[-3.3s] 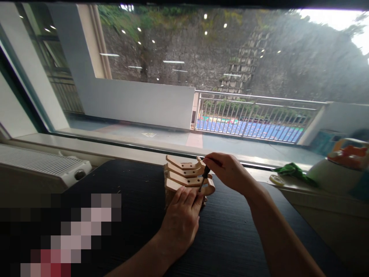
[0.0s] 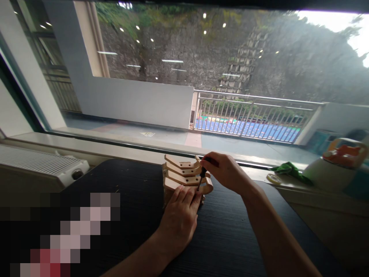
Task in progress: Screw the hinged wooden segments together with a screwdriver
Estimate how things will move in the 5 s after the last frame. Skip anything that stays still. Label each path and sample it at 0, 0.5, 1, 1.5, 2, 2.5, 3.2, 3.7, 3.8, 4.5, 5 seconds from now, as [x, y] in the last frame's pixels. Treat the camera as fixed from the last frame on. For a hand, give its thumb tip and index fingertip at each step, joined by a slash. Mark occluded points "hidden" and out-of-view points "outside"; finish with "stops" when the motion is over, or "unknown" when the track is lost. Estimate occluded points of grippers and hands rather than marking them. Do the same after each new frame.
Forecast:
left hand: [196, 213]/[204, 192] [196, 213]/[204, 192] [195, 213]/[203, 192] [196, 212]/[205, 192] [196, 213]/[204, 192] [196, 213]/[204, 193] [172, 173]/[172, 169] [175, 177]/[176, 173] [177, 176]/[176, 173] [180, 182]/[181, 188] [179, 193]/[178, 185]

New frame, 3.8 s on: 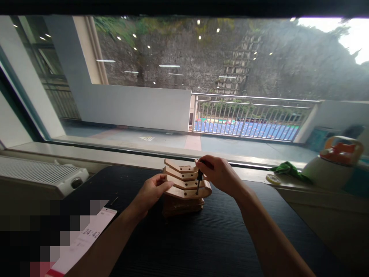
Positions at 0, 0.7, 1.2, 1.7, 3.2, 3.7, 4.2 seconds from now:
left hand: [175, 181]/[175, 178] [178, 188]/[180, 193] [177, 199]/[177, 191] stops

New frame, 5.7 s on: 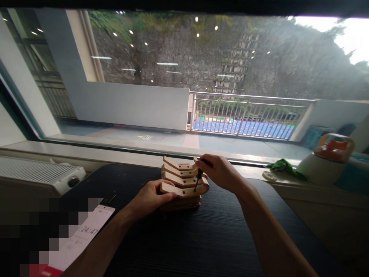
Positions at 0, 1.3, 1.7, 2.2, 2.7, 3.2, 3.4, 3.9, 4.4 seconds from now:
left hand: [177, 194]/[177, 187] [200, 220]/[201, 197] stops
right hand: [198, 162]/[200, 170] [196, 163]/[197, 165] [198, 162]/[198, 165] [197, 166]/[195, 170] [197, 164]/[195, 165] [196, 162]/[198, 166] [199, 163]/[196, 164] stops

